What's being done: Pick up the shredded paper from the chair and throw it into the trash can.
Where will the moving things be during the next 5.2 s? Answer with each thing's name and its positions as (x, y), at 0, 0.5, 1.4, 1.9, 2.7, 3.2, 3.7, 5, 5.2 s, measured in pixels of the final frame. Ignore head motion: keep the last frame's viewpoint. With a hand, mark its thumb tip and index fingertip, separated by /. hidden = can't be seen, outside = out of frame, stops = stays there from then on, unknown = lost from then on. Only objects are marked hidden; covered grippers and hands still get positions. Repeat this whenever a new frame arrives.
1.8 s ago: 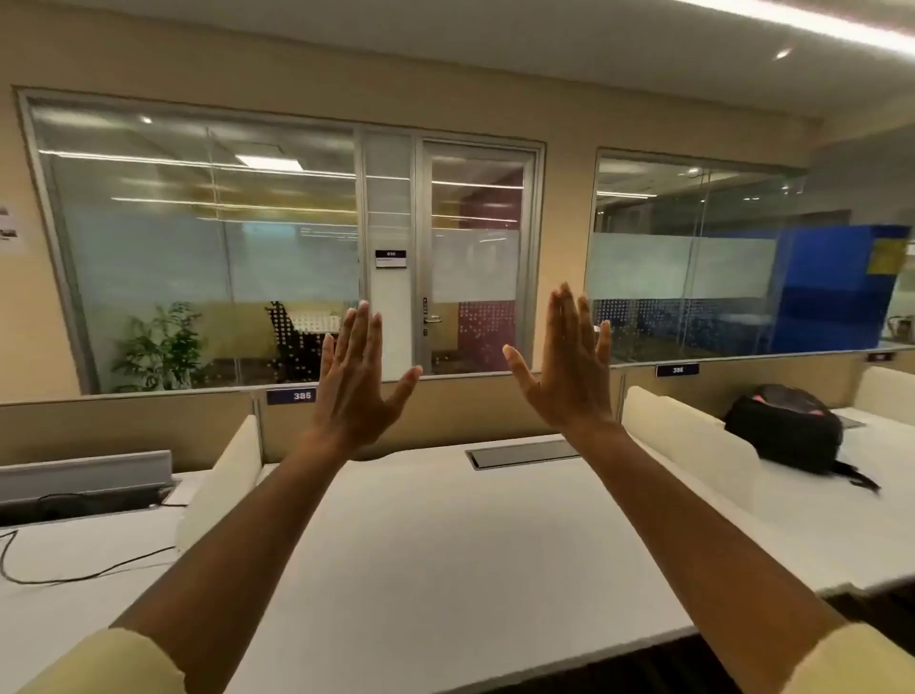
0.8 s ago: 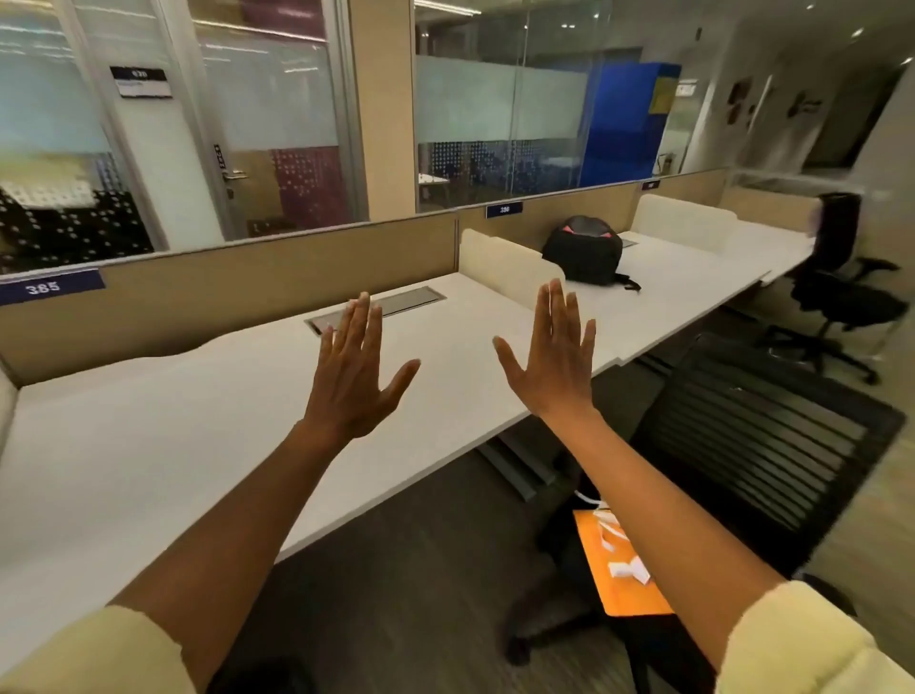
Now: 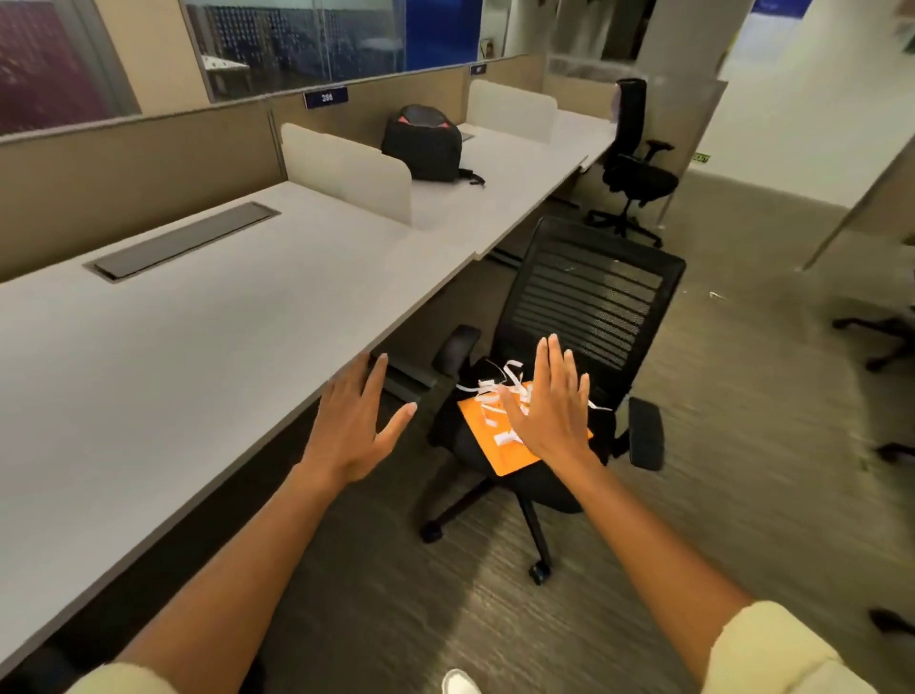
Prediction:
bunch of shredded white paper: (490, 403) (490, 403) (490, 403) (490, 403) (490, 403) (518, 412) (492, 418) (214, 671) outside
left hand: (410, 403)/(382, 353) (437, 418)/(420, 375) (506, 352)/(493, 346) (502, 388)/(497, 383) (502, 415)/(506, 406) (503, 411)/(502, 415) (465, 420)/(465, 420) (195, 682)/outside outside
right hand: (503, 387)/(544, 345) (531, 431)/(579, 391) (542, 385)/(574, 363) (526, 411)/(550, 391) (519, 430)/(529, 413) (536, 421)/(537, 413) (532, 418)/(535, 415) (225, 637)/(224, 626) (189, 674)/(189, 665)

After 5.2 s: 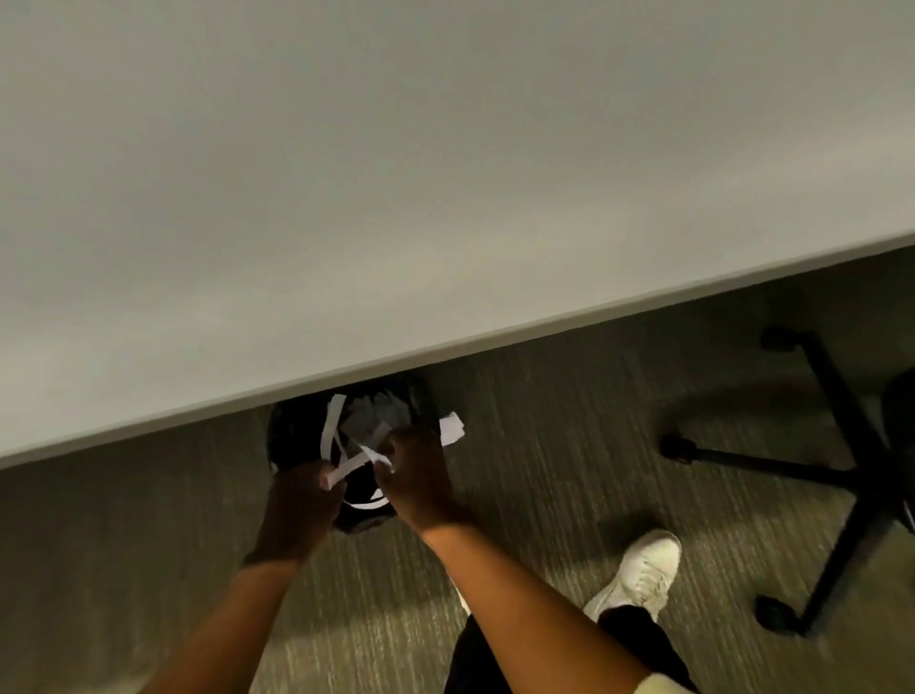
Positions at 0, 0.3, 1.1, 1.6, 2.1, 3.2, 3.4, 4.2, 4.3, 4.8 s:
bunch of shredded white paper: (355, 462) (332, 460) (405, 428) stops
left hand: (339, 479)/(338, 484) (327, 472)/(321, 465) (432, 434)/(423, 400) (668, 432)/(662, 387) outside outside outside outside outside outside
right hand: (375, 458)/(379, 437) (329, 465)/(347, 443) (464, 441)/(482, 413) (772, 454)/(811, 419) outside outside outside outside outside outside

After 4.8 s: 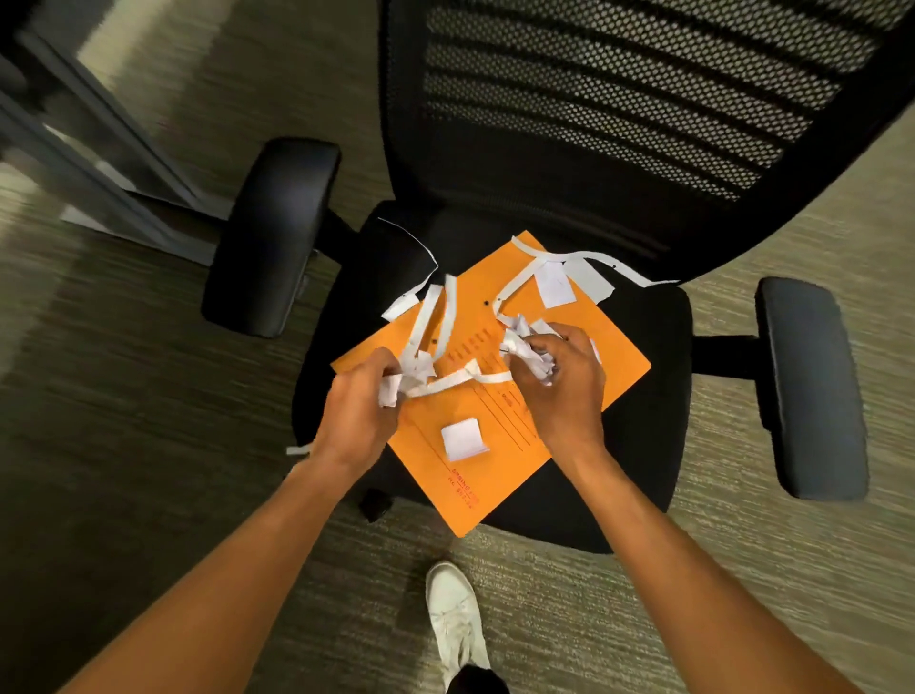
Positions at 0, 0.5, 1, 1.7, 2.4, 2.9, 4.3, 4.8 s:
crumpled bunch of shredded white paper: (475, 368) (306, 479) outside outside outside outside hidden hidden
left hand: (400, 397)/(399, 382) (250, 541)/(245, 534) outside outside outside outside (258, 612)/(227, 557) (452, 480)/(443, 426)
right hand: (511, 353)/(516, 344) (327, 477)/(333, 466) outside outside outside outside (338, 558)/(376, 463) (551, 438)/(601, 375)

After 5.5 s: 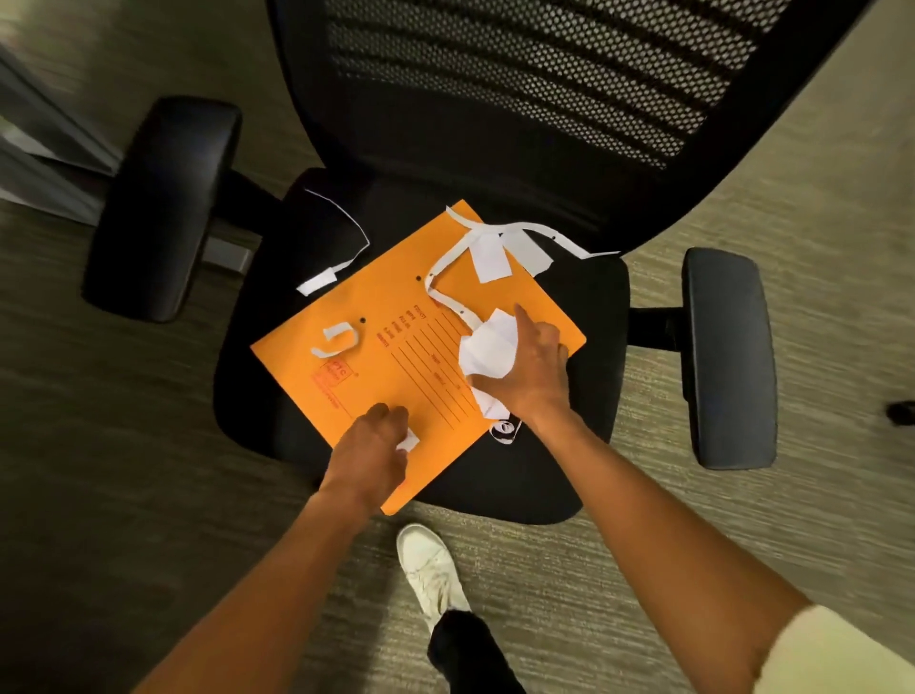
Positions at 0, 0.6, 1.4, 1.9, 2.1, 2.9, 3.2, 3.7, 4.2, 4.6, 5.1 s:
small bunch of white paper scraps: (407, 441) (332, 343) (337, 329) (285, 282) (322, 280) (279, 315) (233, 371) (92, 538) outside outside outside
bunch of white paper slips and strips: (490, 352) (452, 353) (469, 294) (411, 322) (406, 332) (378, 359) (325, 378) (190, 482) outside outside outside
left hand: (402, 446)/(402, 432) (321, 363)/(328, 306) (332, 345)/(328, 330) (274, 311)/(274, 276) (312, 278)/(296, 253) (290, 351)/(288, 350) (244, 407)/(237, 428) (103, 556)/(128, 576) outside outside outside
right hand: (469, 374)/(520, 305) (452, 387)/(456, 361) (456, 310)/(470, 292) (383, 332)/(423, 286) (398, 344)/(419, 303) (374, 348)/(374, 329) (320, 367)/(321, 345) (184, 464)/(177, 439) outside outside outside

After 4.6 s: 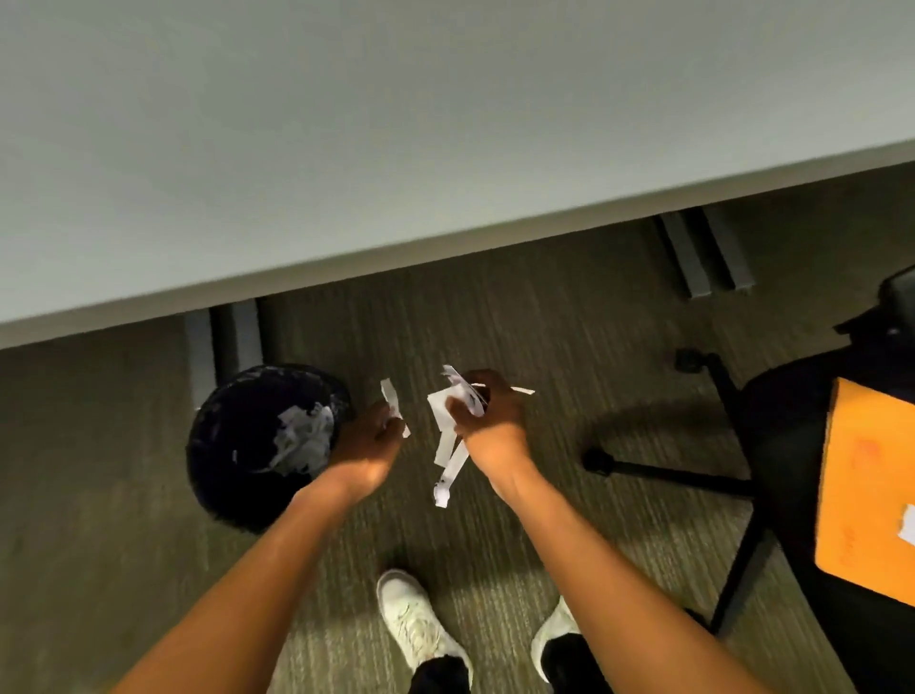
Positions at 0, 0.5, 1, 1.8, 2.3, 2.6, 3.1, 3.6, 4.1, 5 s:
small bunch of white paper scraps: (393, 403) (221, 449) (160, 464) hidden hidden hidden hidden hidden hidden hidden
bunch of white paper slips and strips: (455, 412) (255, 446) (192, 454) (241, 452) hidden hidden hidden hidden hidden hidden
white paper slips: (908, 524) (908, 524) (908, 524) (908, 524) (908, 524) (908, 524) (908, 524) (908, 524) (908, 524) outside
left hand: (396, 419)/(396, 410) (217, 467)/(224, 470) (162, 482)/(168, 486) (210, 437)/(180, 413) (354, 424)/(333, 391) (493, 436)/(466, 393) (713, 460)/(696, 415) (905, 523)/(900, 475) outside outside
right hand: (451, 404)/(458, 385) (251, 437)/(267, 410) (189, 454)/(217, 410) (282, 424)/(304, 389) (416, 416)/(438, 379) (562, 430)/(589, 397) (822, 484)/(865, 469) outside outside outside

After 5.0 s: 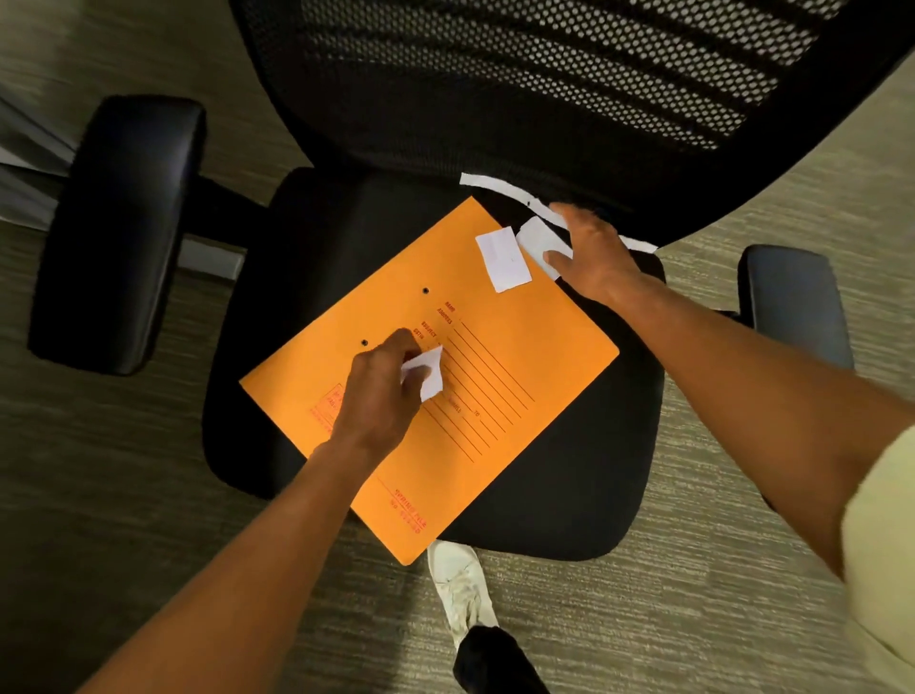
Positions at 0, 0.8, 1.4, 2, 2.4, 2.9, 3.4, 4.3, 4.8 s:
white paper slips: (426, 372) (509, 258) (517, 295) (379, 340) (198, 517) outside outside outside outside
white paper strip and slip: (543, 235) (552, 248) (577, 257) (460, 267) (253, 420) outside outside outside outside
left hand: (426, 364)/(425, 353) (513, 248)/(500, 215) (506, 278)/(498, 268) (352, 348)/(357, 325) (152, 530)/(157, 524) outside outside outside outside
right hand: (547, 252)/(559, 200) (548, 269)/(569, 239) (586, 270)/(589, 253) (455, 278)/(457, 264) (237, 444)/(237, 435) outside outside outside outside

